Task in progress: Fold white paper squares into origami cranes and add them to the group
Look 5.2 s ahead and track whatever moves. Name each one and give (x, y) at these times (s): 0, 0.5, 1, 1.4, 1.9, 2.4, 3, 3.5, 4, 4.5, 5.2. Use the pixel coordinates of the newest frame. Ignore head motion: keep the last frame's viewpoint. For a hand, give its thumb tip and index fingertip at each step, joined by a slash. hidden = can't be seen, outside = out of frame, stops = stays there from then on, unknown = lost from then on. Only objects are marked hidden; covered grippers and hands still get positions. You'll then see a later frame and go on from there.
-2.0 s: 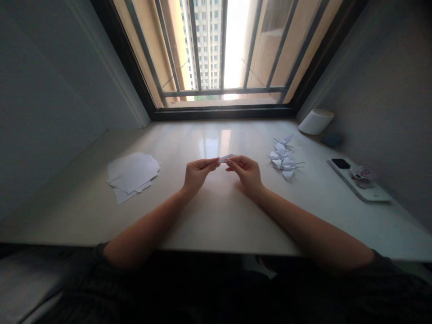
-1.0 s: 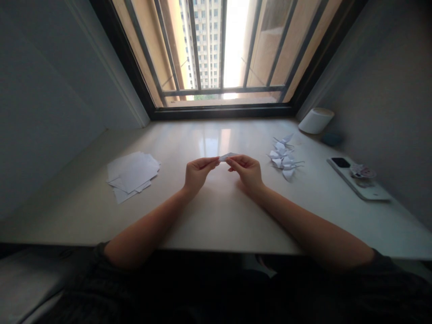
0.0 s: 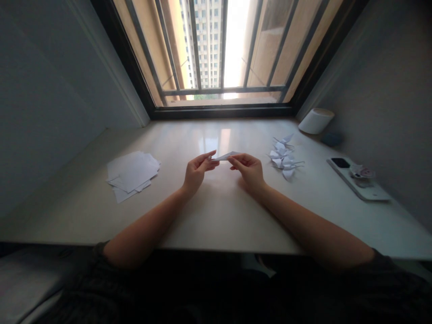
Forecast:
left hand: (213, 157)/(215, 151) (220, 163)/(218, 157) (220, 163)/(218, 156) (220, 163)/(219, 157) (223, 165)/(220, 156) (223, 165)/(219, 157) (222, 165)/(222, 155) (226, 170)/(224, 155) (225, 167)/(223, 171) (225, 164)/(225, 168) (226, 165)/(226, 168)
right hand: (229, 159)/(230, 159) (226, 163)/(227, 162) (227, 162)/(228, 161) (227, 162)/(228, 160) (229, 161)/(242, 167) (227, 163)/(241, 168) (230, 159)/(244, 165) (231, 159)/(242, 163) (227, 163)/(237, 166) (229, 160)/(235, 158) (226, 161)/(238, 153)

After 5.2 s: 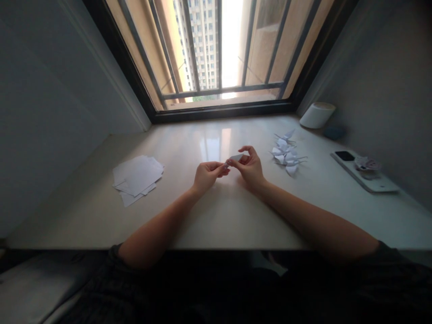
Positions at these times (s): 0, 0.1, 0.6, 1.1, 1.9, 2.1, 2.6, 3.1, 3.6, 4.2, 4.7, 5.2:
partly folded white paper crane: (234, 159) (234, 160) (236, 159) (236, 158) (233, 165) (229, 168) (223, 163) (221, 160) stops
left hand: (229, 165)/(229, 168) (229, 164)/(229, 167) (231, 167)/(230, 167) (228, 166)/(228, 170) (223, 161)/(226, 164) (226, 163)/(226, 166) (222, 161)/(221, 164) (220, 160)/(218, 154) (226, 168)/(225, 158) (226, 167)/(223, 157) (225, 167)/(222, 158) (223, 165)/(221, 157)
right hand: (229, 160)/(240, 153) (229, 161)/(240, 153) (232, 159)/(241, 151) (232, 159)/(242, 149) (231, 159)/(234, 150) (227, 166)/(225, 157) (225, 167)/(226, 153) (228, 163)/(226, 163) stops

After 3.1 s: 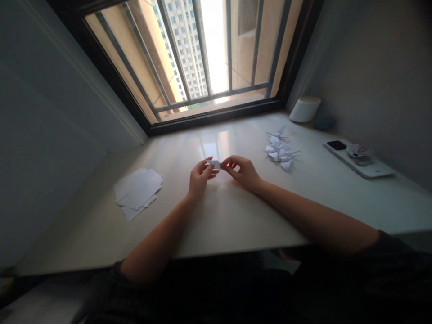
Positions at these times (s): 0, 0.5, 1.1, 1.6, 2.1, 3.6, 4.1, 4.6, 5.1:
partly folded white paper crane: (216, 165) (216, 165) (215, 165) (214, 166) (214, 165) (216, 167) (223, 162) stops
left hand: (215, 164)/(214, 159) (222, 172)/(220, 162) (222, 171)/(218, 161) (221, 171)/(218, 162) (218, 169)/(217, 161) (222, 173)/(218, 164) (222, 171)/(217, 161) (220, 170)/(218, 167) (218, 169)/(218, 166)

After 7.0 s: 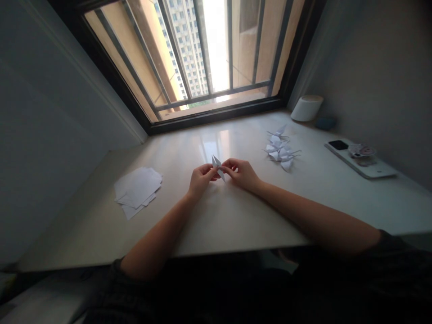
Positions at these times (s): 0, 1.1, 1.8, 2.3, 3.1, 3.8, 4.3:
left hand: (220, 167)/(220, 170) (217, 164)/(218, 171) (210, 160)/(214, 163) (213, 162)/(216, 168) (217, 164)/(219, 175) (219, 166)/(220, 176) (218, 166)/(222, 171)

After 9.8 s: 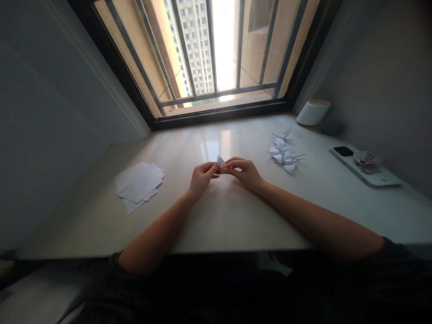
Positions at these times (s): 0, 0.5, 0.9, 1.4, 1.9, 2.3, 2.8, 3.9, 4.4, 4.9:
right hand: (224, 171)/(222, 169) (225, 166)/(225, 169) (225, 166)/(225, 162) (225, 168)/(222, 163) (223, 170)/(224, 167) (223, 170)/(224, 172) (224, 169)/(226, 167) (223, 168)/(223, 160) stops

